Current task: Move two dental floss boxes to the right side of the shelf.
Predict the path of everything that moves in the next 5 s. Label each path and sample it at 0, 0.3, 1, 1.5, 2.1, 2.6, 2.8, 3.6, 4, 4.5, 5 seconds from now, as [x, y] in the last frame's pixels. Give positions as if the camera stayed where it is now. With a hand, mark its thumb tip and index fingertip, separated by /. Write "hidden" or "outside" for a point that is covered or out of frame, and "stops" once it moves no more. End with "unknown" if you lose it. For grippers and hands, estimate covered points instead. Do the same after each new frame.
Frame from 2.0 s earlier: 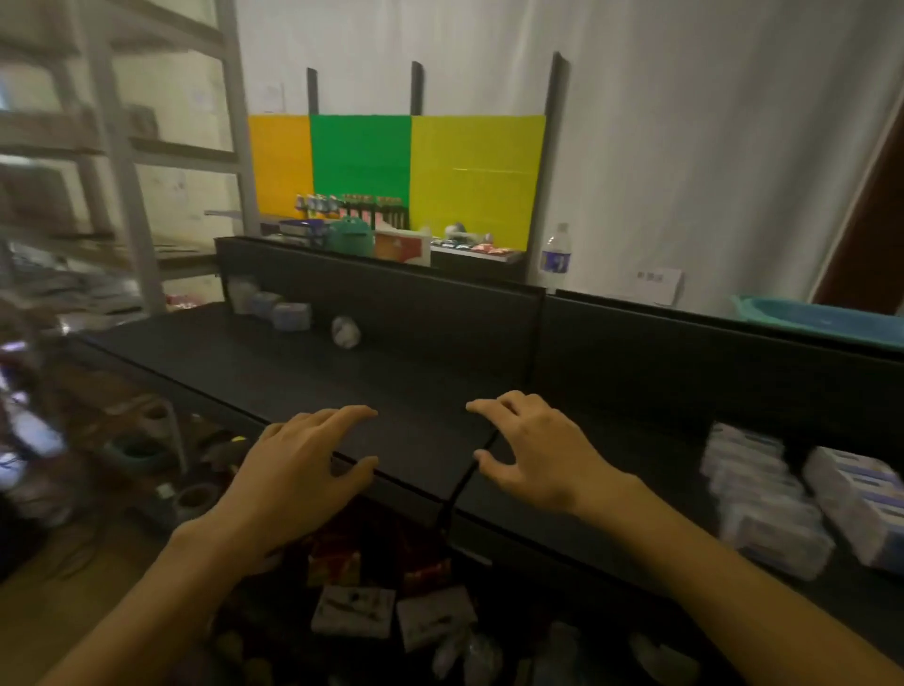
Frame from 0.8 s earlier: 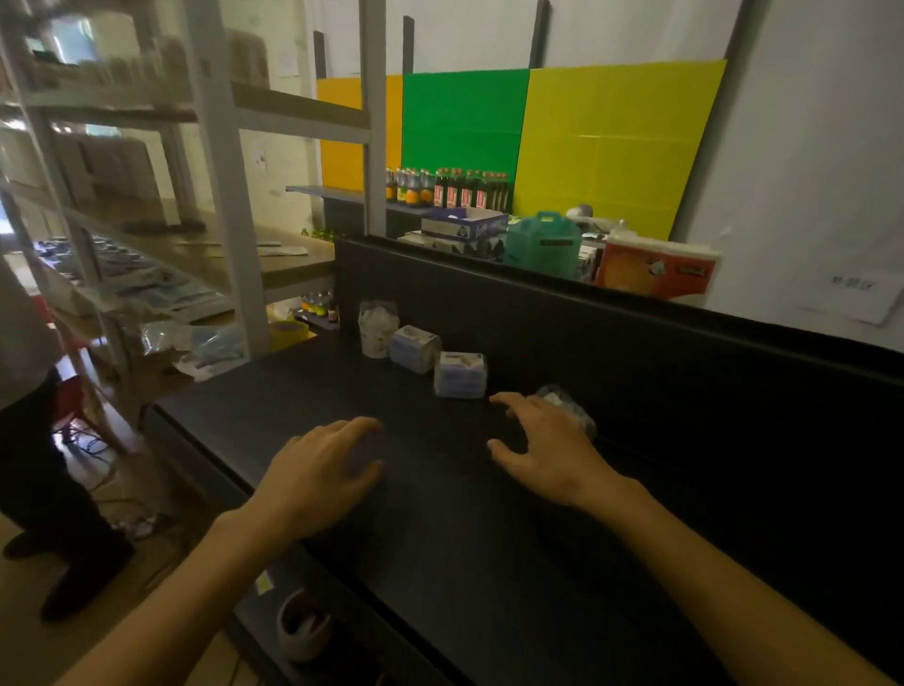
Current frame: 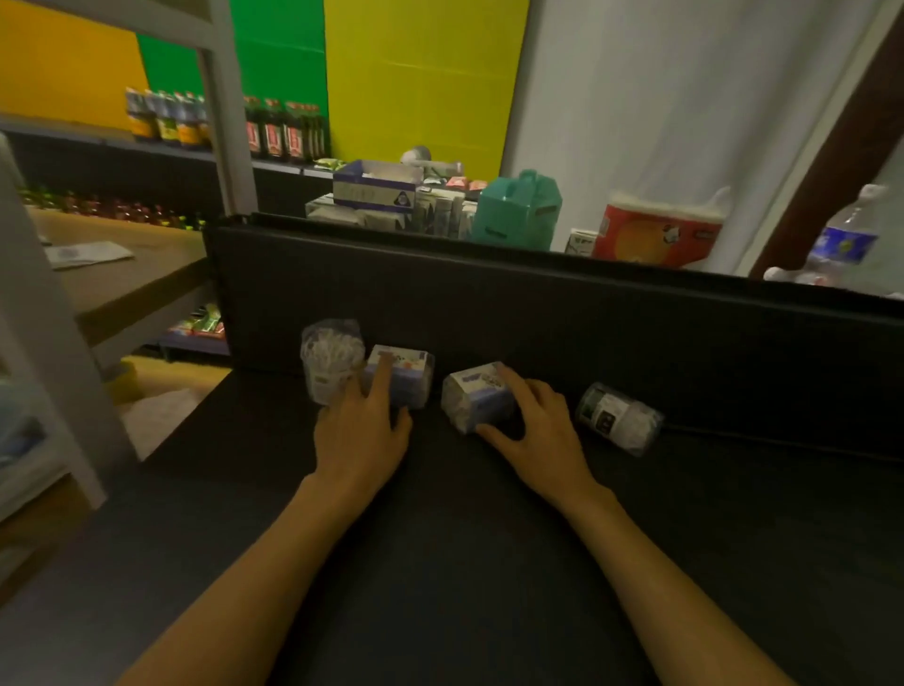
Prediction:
blue-and-white dental floss box: [401, 375] [429, 392] [448, 413] [675, 546] outside outside outside outside outside outside outside
blue-and-white dental floss box: [477, 396] [496, 405] [521, 438] [825, 610] outside outside outside outside outside outside outside
left hand: [409, 408]/[381, 344] [430, 413]/[410, 359] [451, 432]/[435, 382] [680, 593]/[667, 484] outside outside outside outside outside outside outside
right hand: [480, 427]/[501, 360] [493, 425]/[512, 382] [516, 456]/[554, 409] [838, 662]/[894, 577] outside unknown

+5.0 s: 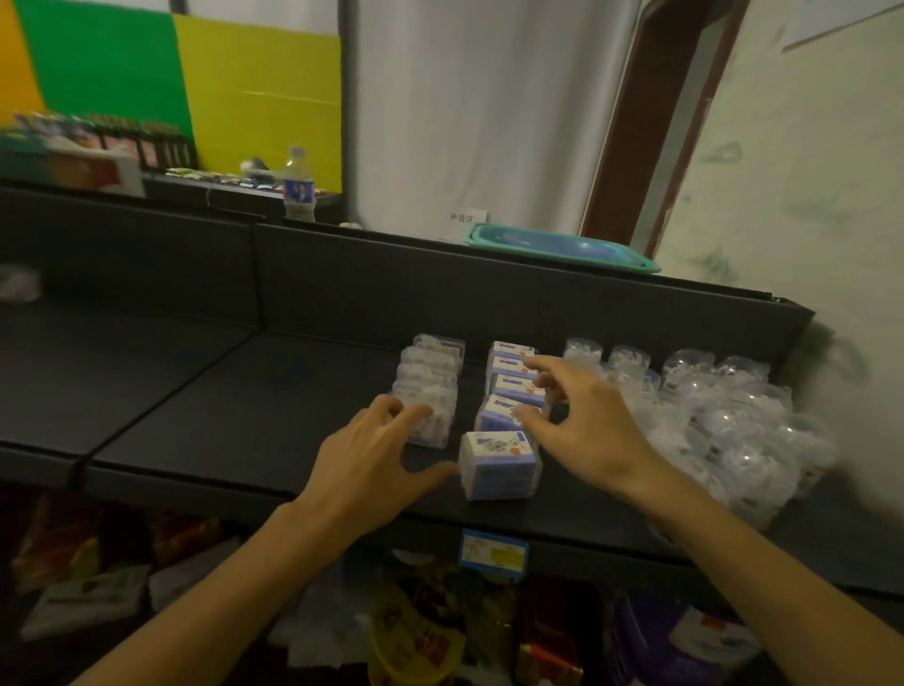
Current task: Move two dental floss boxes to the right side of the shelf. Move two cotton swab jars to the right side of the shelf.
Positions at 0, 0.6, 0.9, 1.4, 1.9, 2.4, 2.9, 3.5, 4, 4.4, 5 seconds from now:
cotton swab jar with black label: [17, 283] [17, 283] [17, 283] [17, 283] [17, 283] outside outside outside outside outside outside
left hand: [459, 464]/[438, 395] outside outside outside outside outside outside outside outside outside outside
right hand: [514, 403]/[517, 351] [128, 360]/[142, 292] outside outside outside outside/[4, 250] outside outside outside outside outside

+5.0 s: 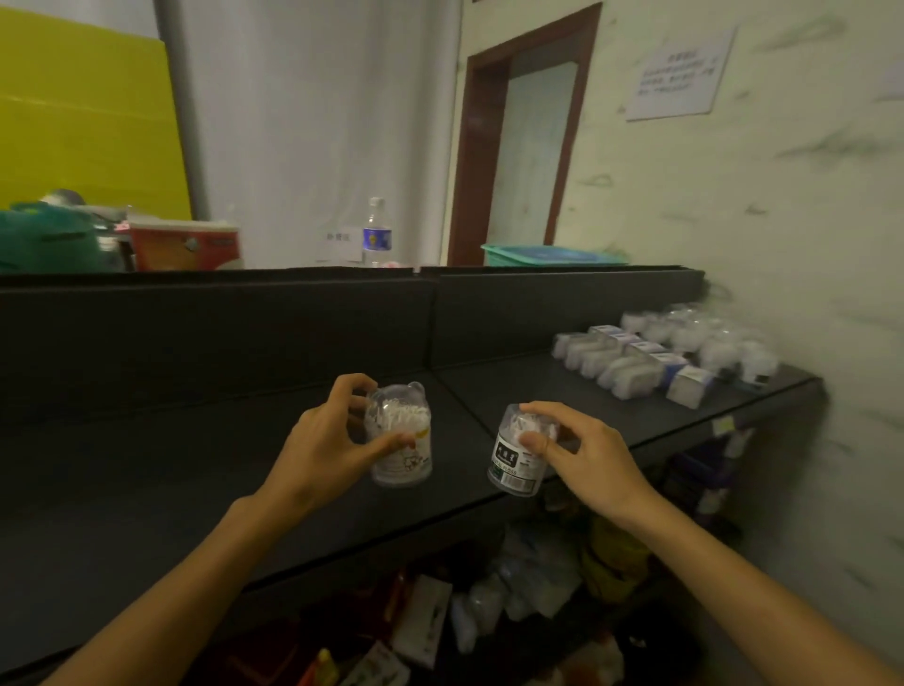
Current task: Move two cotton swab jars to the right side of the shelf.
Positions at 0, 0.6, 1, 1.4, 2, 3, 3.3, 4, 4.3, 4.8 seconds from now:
cotton swab jar with black label: [521, 450] [667, 410] [714, 381] [752, 387] [736, 380] stops
clear cotton swab jar with pale label: [400, 434] [588, 390] [648, 353] [680, 342] [727, 337] [805, 309] [816, 309] [797, 350] [793, 350] [790, 353]
left hand: [406, 440]/[380, 383] [604, 392]/[578, 349] [656, 352]/[637, 317] [693, 342]/[667, 310] [741, 340]/[714, 308] [816, 315]/[785, 288] [823, 313]/[792, 290] [808, 350]/[783, 327] [801, 349]/[775, 324] [778, 334]/[748, 314]
right hand: [522, 434]/[517, 407] [676, 394]/[671, 372] [720, 366]/[718, 349] [753, 374]/[756, 360] [752, 372]/[742, 359] [827, 329]/[818, 317] [828, 329]/[818, 318] [821, 340]/[809, 330] [815, 336]/[803, 325] [784, 319]/[771, 303]

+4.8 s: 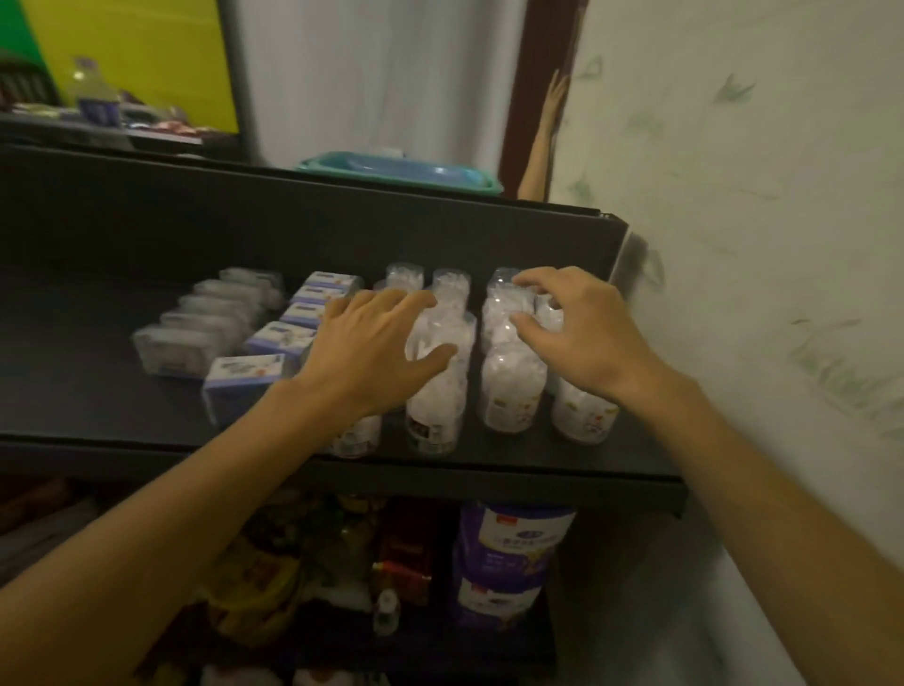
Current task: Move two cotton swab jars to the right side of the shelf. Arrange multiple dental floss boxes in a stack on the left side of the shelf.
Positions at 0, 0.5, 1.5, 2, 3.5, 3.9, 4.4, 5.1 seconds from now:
row of clear dental floss boxes: [209, 322] [209, 322] [209, 322] [207, 322] [219, 327] [165, 317] [68, 305] [90, 286]
left hand: [457, 341]/[434, 286] [123, 321]/[119, 268] [62, 310]/[80, 263] [146, 348]/[167, 276] [148, 345]/[148, 274] [93, 335]/[83, 265] outside [38, 305]/[36, 239]
right hand: [510, 315]/[511, 275] [228, 291]/[234, 241] [178, 272]/[201, 230] [216, 282]/[243, 248] [189, 292]/[224, 269] [134, 279]/[171, 259] [35, 264]/[83, 246] [34, 259]/[98, 239]

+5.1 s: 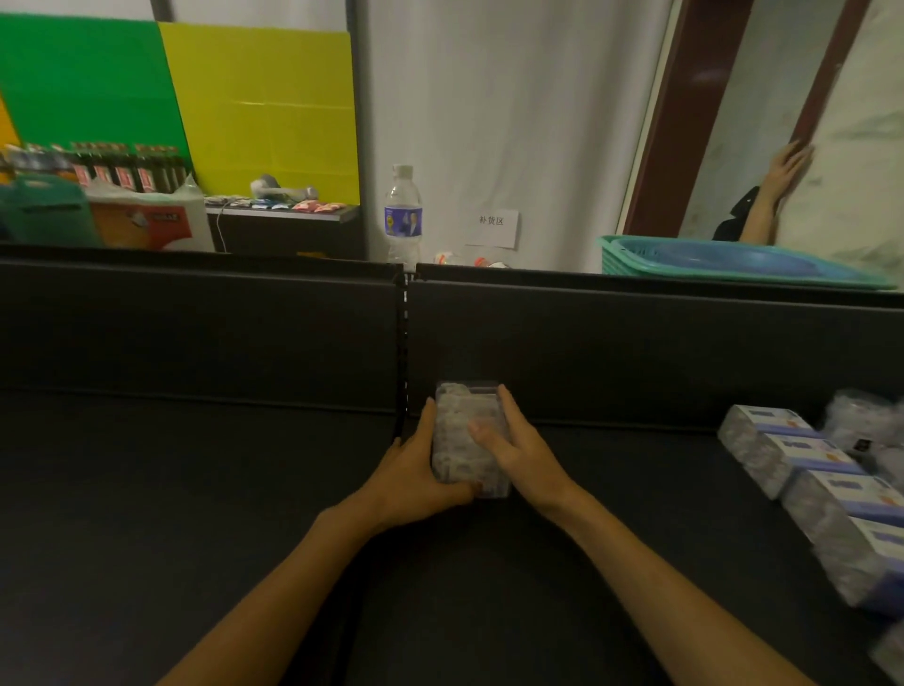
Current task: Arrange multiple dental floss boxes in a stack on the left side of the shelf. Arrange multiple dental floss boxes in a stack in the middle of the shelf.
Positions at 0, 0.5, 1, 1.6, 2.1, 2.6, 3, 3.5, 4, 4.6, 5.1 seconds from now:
left hand: [479, 490]/[431, 392] [470, 486]/[460, 388] [468, 486]/[453, 388] [492, 485]/[454, 382] [494, 492]/[455, 378] [498, 452]/[480, 386] [696, 555]/[682, 459] outside outside outside outside
right hand: [465, 427]/[490, 384] [461, 424]/[483, 385] [461, 431]/[486, 384] [470, 427]/[499, 383] [495, 410]/[513, 378] [599, 494]/[605, 431] [775, 526]/[772, 453] outside outside [851, 474]/[824, 445] [799, 445]/[793, 411]

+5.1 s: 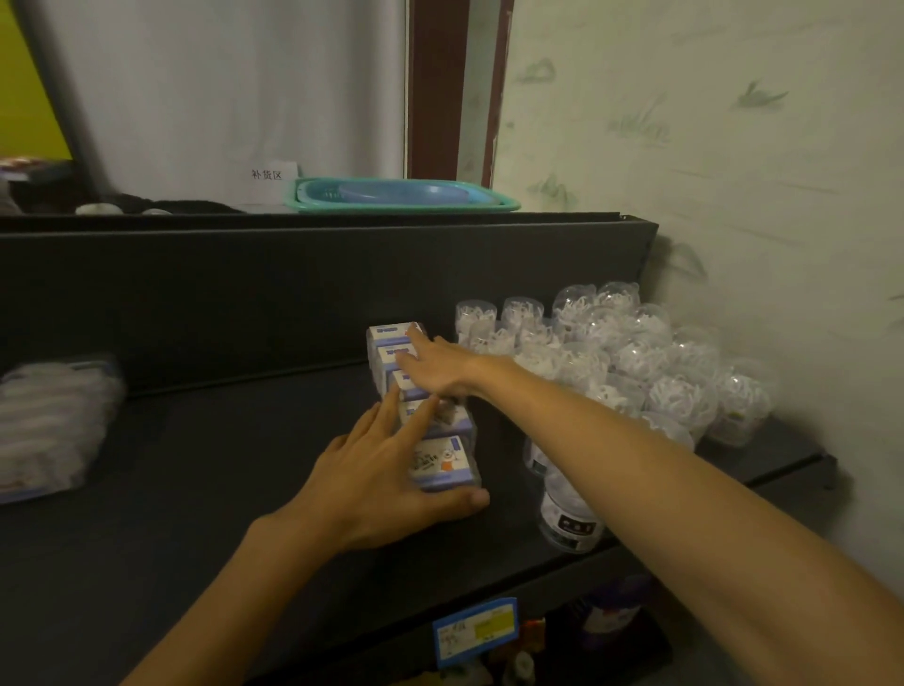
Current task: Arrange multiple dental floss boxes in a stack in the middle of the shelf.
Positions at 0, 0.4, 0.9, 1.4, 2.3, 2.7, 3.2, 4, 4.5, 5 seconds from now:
blue-and-white dental floss box: [442, 465] [442, 465] [442, 465] [442, 465] [442, 465] [442, 465] [442, 465] [442, 465] [425, 468] [384, 482]
blue-and-white dental floss box: [444, 420] [444, 420] [444, 420] [444, 420] [444, 420] [444, 420] [444, 420] [444, 420] [429, 418] [387, 424]
row of three blue-and-white floss boxes: [395, 356] [397, 357] [382, 355] [300, 388] [205, 399] [209, 397] [205, 396] [168, 407] stops
left hand: [483, 491]/[441, 383] [406, 369]/[382, 333] [384, 365]/[367, 335] [282, 379]/[273, 345] [200, 387]/[180, 346] [213, 395]/[186, 352] [204, 388]/[179, 353] [231, 357]/[218, 301] [415, 470]/[388, 385] [386, 518]/[357, 416]
right hand: [400, 355]/[413, 325] [408, 348]/[417, 324] [382, 348]/[396, 322] [294, 366]/[317, 334] [220, 374]/[243, 345] [219, 404]/[240, 347] [217, 398]/[241, 351] [276, 366]/[281, 291] [414, 439]/[422, 378] [377, 460]/[382, 400]

